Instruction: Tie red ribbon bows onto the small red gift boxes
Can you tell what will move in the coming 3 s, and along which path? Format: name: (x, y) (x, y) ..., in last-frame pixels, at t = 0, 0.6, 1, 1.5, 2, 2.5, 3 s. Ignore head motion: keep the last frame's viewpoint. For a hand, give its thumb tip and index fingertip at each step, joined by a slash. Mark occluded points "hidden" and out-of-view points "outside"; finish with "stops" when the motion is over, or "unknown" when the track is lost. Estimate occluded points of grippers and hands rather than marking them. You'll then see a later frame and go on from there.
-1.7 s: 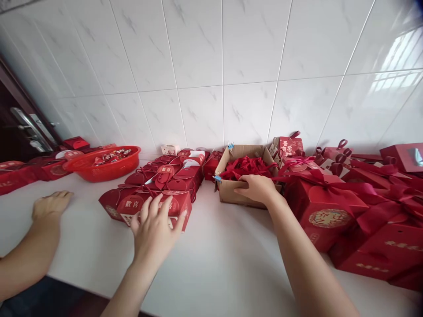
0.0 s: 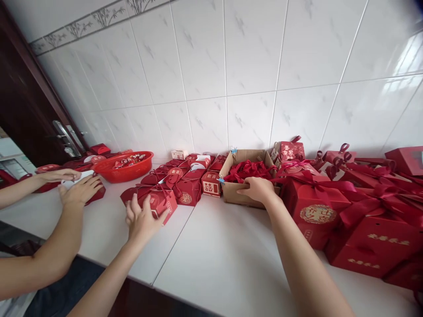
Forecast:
small red gift box with white label: (159, 204) (203, 220) (206, 194) stops
small red gift box with gold emblem: (131, 197) (131, 197) (131, 197) (131, 197) (143, 204) (190, 219) (244, 225)
left hand: (167, 209)/(150, 195) (199, 234)/(195, 212) (211, 203)/(204, 188) (179, 187)/(156, 177) (144, 202)/(134, 189) (190, 220)/(182, 201) (248, 241)/(241, 204)
right hand: (238, 190)/(245, 189) (240, 191)/(245, 189) (240, 191)/(245, 189) (240, 191)/(245, 188) (240, 191)/(245, 189) (239, 190)/(245, 189) (243, 179)/(243, 180)

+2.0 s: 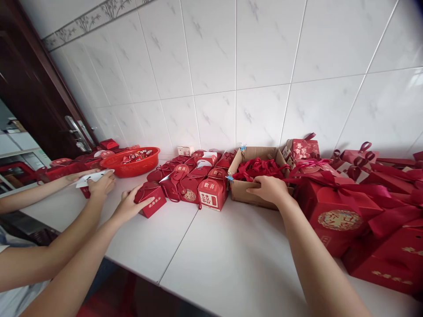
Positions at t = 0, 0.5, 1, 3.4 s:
small red gift box with gold emblem: (150, 199) (198, 217) (258, 227) (248, 219)
left hand: (151, 197)/(141, 184) (197, 217)/(189, 198) (259, 244)/(251, 203) (234, 186)/(230, 191)
right hand: (250, 189)/(254, 187) (248, 189)/(255, 187) (253, 177)/(253, 178) (244, 175)/(253, 191)

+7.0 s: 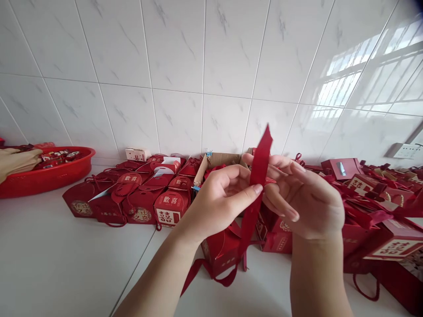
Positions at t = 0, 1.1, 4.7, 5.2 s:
red satin ribbon: (254, 194) (213, 187) (255, 229) (173, 190)
left hand: (265, 185)/(266, 186) (196, 152)/(191, 156) outside unknown
right hand: (289, 163)/(268, 160) (219, 210)/(217, 217) (320, 153)/(329, 142) (241, 194)/(229, 189)

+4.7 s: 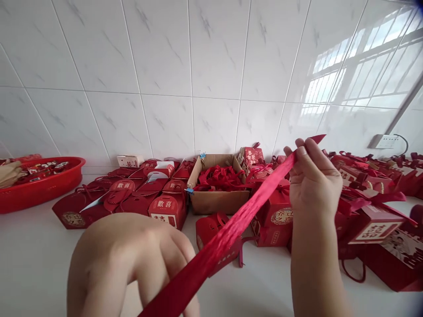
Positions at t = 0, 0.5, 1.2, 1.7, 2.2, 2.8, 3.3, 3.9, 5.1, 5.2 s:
red satin ribbon: (238, 225) (163, 195) (224, 226) (244, 200) (228, 205) (210, 183) (193, 169) (184, 173) (219, 203) (220, 203)
right hand: (298, 150)/(305, 139) (230, 193)/(218, 189) (237, 313)/outside (272, 223)/(240, 251) (260, 172)/(254, 192) (213, 201)/(211, 204) (207, 202)/(211, 205) (208, 204)/(212, 207) (253, 234)/(239, 231) (254, 242)/(234, 243)

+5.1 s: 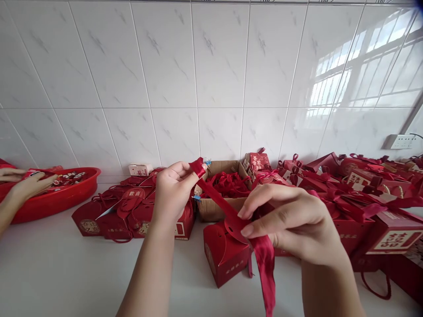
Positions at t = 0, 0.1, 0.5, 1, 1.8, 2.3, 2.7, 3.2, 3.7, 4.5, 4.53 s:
red satin ribbon: (226, 210) (227, 209) (269, 209) (241, 235) (207, 174) (229, 189) (263, 210) (194, 175) (198, 178) (203, 176) (203, 175)
left hand: (205, 171)/(201, 171) (207, 171)/(203, 172) (228, 224)/(231, 225) (251, 286)/(259, 274) (219, 176)/(218, 172) (224, 184)/(222, 194) (270, 207)/(273, 215) (167, 156)/(168, 151) (187, 159)/(184, 158) (198, 164)/(196, 163) (201, 165)/(198, 163)
right hand: (259, 239)/(244, 235) (260, 246)/(240, 246) (278, 208)/(276, 200) (242, 176)/(245, 189) (217, 190)/(206, 205) (245, 171)/(241, 171) (264, 164)/(260, 165) (220, 195)/(224, 206) (231, 205)/(236, 218) (239, 202)/(251, 219) (239, 203)/(251, 220)

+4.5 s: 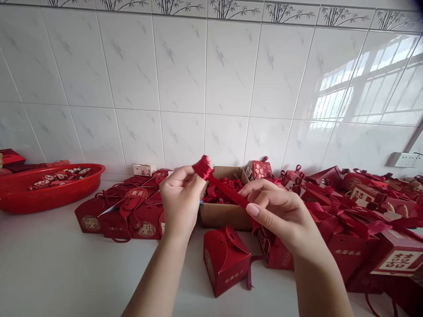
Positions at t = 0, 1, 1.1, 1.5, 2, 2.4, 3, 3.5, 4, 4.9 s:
red satin ribbon: (213, 180) (251, 209) (250, 211) (234, 195) (225, 182) (227, 179) (213, 179) (214, 180) (211, 173) (228, 191)
left hand: (210, 169)/(208, 168) (252, 229)/(251, 231) (253, 233)/(252, 234) (238, 194)/(234, 196) (218, 176)/(222, 171) (232, 176)/(233, 174) (213, 166)/(210, 169) (212, 170)/(211, 171) (218, 171)/(213, 171) (244, 199)/(243, 195)
right hand: (247, 209)/(258, 227) (261, 193)/(247, 189) (259, 194)/(246, 189) (244, 198)/(241, 199) (236, 193)/(242, 187) (235, 193)/(242, 189) (223, 210)/(235, 210) (225, 222)/(238, 221) (231, 206)/(234, 207) (248, 188)/(246, 197)

